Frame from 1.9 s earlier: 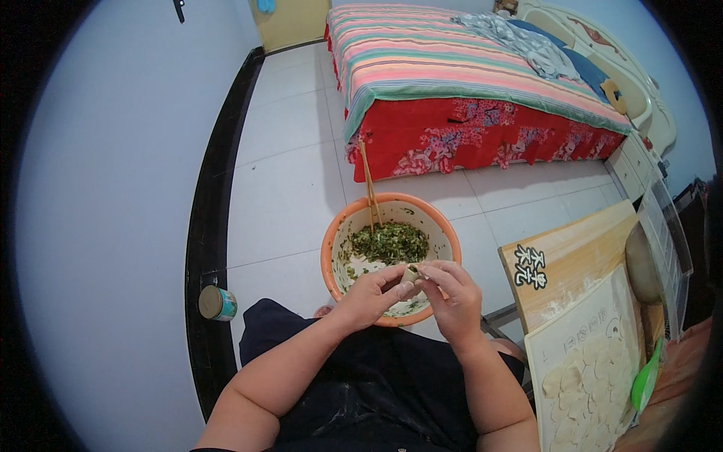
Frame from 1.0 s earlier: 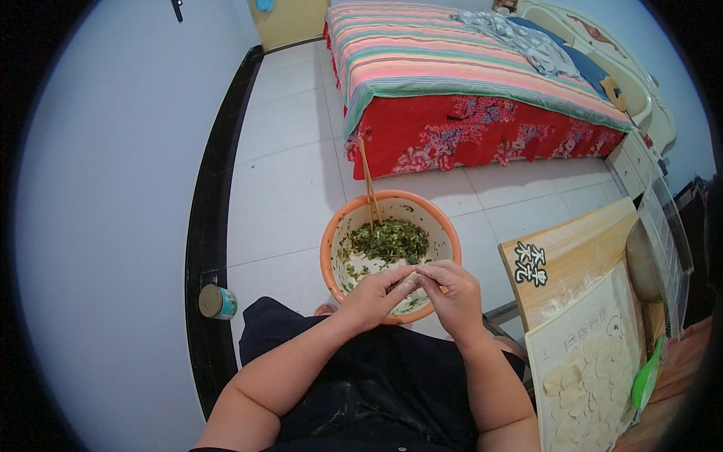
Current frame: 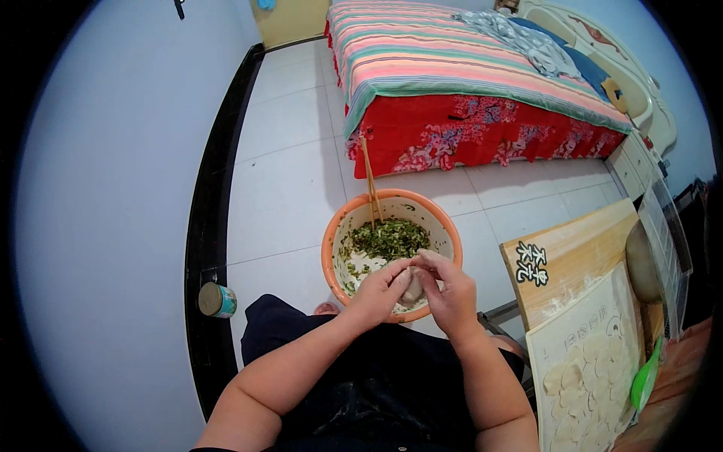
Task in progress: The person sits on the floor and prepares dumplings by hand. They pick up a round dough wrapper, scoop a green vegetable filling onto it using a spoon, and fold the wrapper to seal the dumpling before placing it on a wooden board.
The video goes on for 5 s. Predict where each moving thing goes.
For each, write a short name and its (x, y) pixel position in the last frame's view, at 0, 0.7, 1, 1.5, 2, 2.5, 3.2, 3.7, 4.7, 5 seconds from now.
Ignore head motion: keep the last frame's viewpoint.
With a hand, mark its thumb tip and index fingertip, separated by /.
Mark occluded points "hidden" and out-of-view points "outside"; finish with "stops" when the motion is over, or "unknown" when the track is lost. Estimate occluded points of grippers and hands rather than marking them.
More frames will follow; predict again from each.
dough dumpling with green filling: (412, 285) (412, 286) (413, 285) (416, 281) (414, 275) (413, 272) (411, 276) (416, 281) (612, 288) (614, 284)
left hand: (410, 275)/(418, 264) (408, 276)/(413, 261) (409, 273)/(417, 259) (415, 279)/(421, 260) (416, 278)/(423, 257) (416, 276)/(421, 254) (420, 277)/(424, 263) (410, 262)/(428, 266) (436, 265)/(445, 264) (471, 281)/(481, 283)
right hand: (418, 272)/(421, 254) (425, 272)/(422, 254) (424, 274)/(427, 255) (428, 272)/(429, 247) (427, 273)/(435, 245) (428, 270)/(440, 245) (426, 275)/(437, 245) (424, 283)/(433, 250) (607, 295)/(614, 282) (613, 287)/(620, 278)

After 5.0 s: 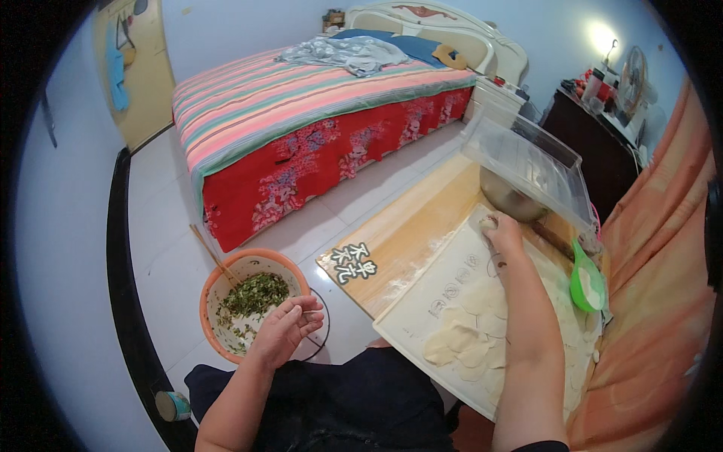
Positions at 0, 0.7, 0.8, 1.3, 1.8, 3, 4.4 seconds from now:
round dough wrapper / dumpling: hidden (503, 234) (462, 243) (268, 312) (257, 302) (204, 301) (204, 299)
flat metal filling spoon: hidden (290, 322) (290, 322) hidden hidden (290, 300) (267, 316)
left hand: (297, 303)/(313, 299) (371, 285)/(385, 280) (365, 291)/(380, 287) (254, 298)/(272, 291) (242, 298)/(251, 285) (196, 296)/(205, 285) (196, 295)/(207, 284)
right hand: (485, 228)/(490, 216) (499, 246)/(499, 239) (464, 245)/(465, 238) (279, 309)/(261, 290) (259, 307)/(258, 307) (301, 304)/(304, 304) (273, 316)/(271, 312)

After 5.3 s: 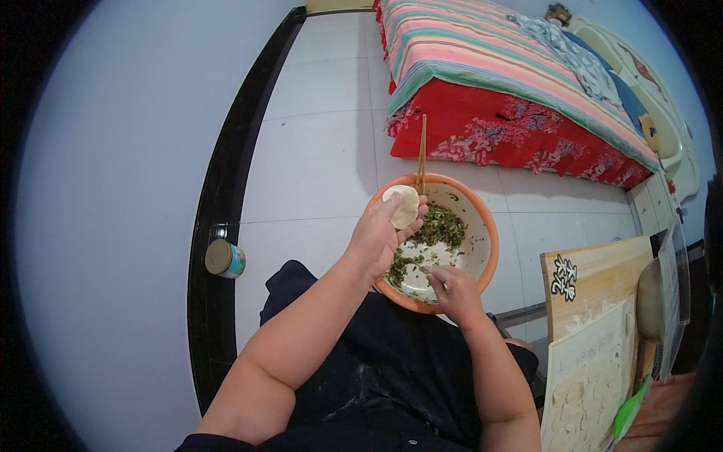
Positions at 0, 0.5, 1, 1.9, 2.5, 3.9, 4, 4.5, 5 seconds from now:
round dough wrapper / dumpling: (400, 207) (402, 207) (399, 210) (408, 216) (412, 217) (418, 221) (420, 225) (426, 227) (411, 220)
flat metal filling spoon: (425, 270) (419, 277) (448, 273) (444, 268) (427, 294) (479, 265) (478, 263) (460, 255) (465, 255)
left hand: (396, 194)/(411, 191) (391, 193)/(412, 190) (387, 196)/(406, 191) (400, 202)/(415, 197) (404, 202)/(419, 197) (395, 194)/(428, 204) (398, 196)/(431, 208) (405, 201)/(436, 214) (395, 200)/(417, 201)
right hand: (431, 276)/(429, 268) (425, 281)/(424, 276) (465, 265)/(456, 268) (450, 272)/(450, 267) (431, 299)/(429, 294) (472, 288)/(475, 271) (472, 287)/(475, 270) (467, 292)/(469, 278) (469, 266)/(469, 256)

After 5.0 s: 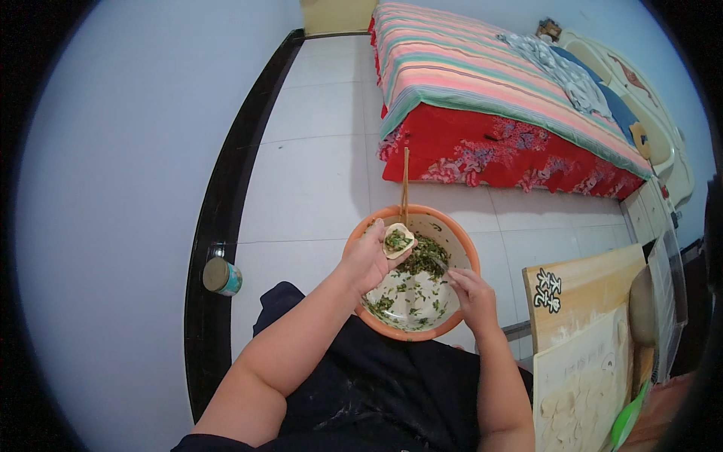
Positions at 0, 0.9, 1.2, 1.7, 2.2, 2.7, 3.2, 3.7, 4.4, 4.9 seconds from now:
round dough wrapper / dumpling: (396, 241) (397, 242) (396, 241) (417, 263) (429, 266) (429, 273) (430, 278) (436, 268) (438, 270) (438, 274)
flat metal filling spoon: (446, 272) (460, 267) (499, 267) stops
left hand: (380, 221)/(402, 222) (379, 222)/(403, 224) (378, 220)/(402, 221) (402, 241)/(429, 248) (423, 256)/(437, 254) (431, 272)/(441, 265) (439, 287)/(442, 267) (439, 275)/(440, 251) (438, 280)/(444, 254) (437, 285)/(446, 259)
right hand: (454, 283)/(453, 274) (476, 271)/(475, 263) (446, 288)/(445, 282) (428, 289)/(422, 279) (434, 285)/(432, 275) (436, 283)/(439, 275) (444, 278)/(446, 270) (446, 280)/(452, 271) (456, 279)/(458, 270) (454, 284)/(458, 271)

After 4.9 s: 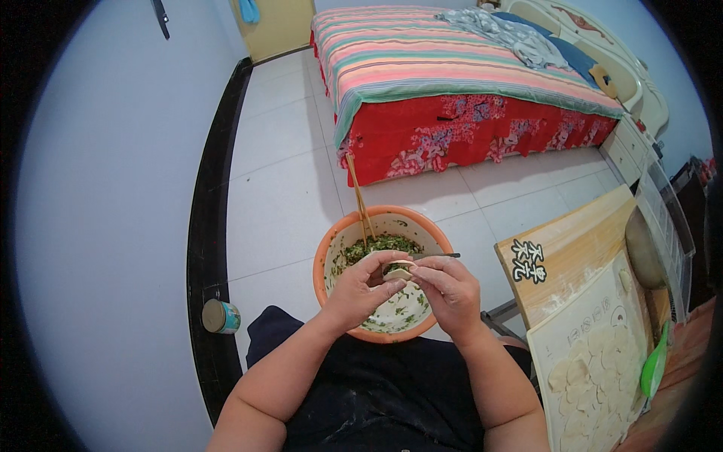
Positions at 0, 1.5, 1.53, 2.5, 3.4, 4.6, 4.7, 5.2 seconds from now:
round dough wrapper / dumpling: (399, 272) (404, 276) (405, 276) (408, 269) (408, 277) (411, 282) stops
left hand: (401, 283)/(405, 255) (407, 289)/(405, 275) (407, 289)/(406, 274) (409, 283)/(411, 259) stops
right hand: (417, 279)/(416, 265) (417, 280)/(420, 273) (417, 280)/(420, 273) (419, 275)/(421, 261) (418, 278)/(418, 270) (419, 273)/(423, 253) stops

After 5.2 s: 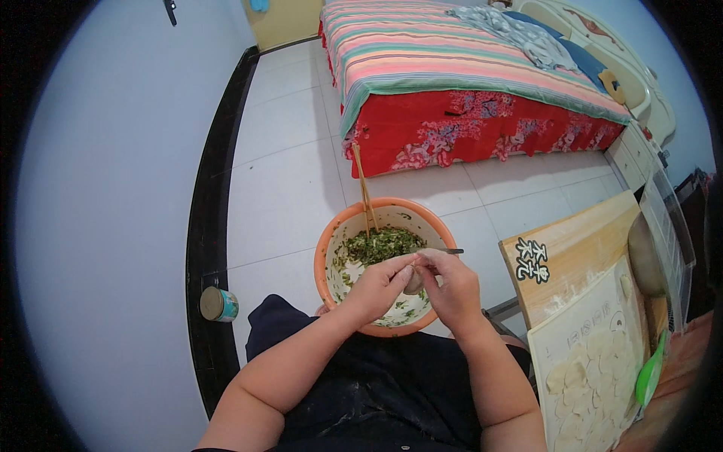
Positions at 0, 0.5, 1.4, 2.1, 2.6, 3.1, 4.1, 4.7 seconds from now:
round dough wrapper / dumpling: (413, 279) (414, 272) (411, 267) (411, 265) (416, 270) (453, 328) (623, 290) (623, 290)
left hand: (412, 268)/(419, 255) (414, 271)/(421, 251) (415, 269)/(421, 246) (418, 273)/(422, 242) (413, 264)/(428, 257) (447, 291)/(473, 298) (557, 319)/(560, 308) (543, 328)/(545, 316)
right hand: (425, 267)/(425, 249) (428, 265)/(431, 243) (427, 267)/(435, 237) (429, 266)/(438, 238) (426, 270)/(435, 241) (451, 336)/(458, 300) (605, 314)/(612, 302) (603, 322)/(602, 314)

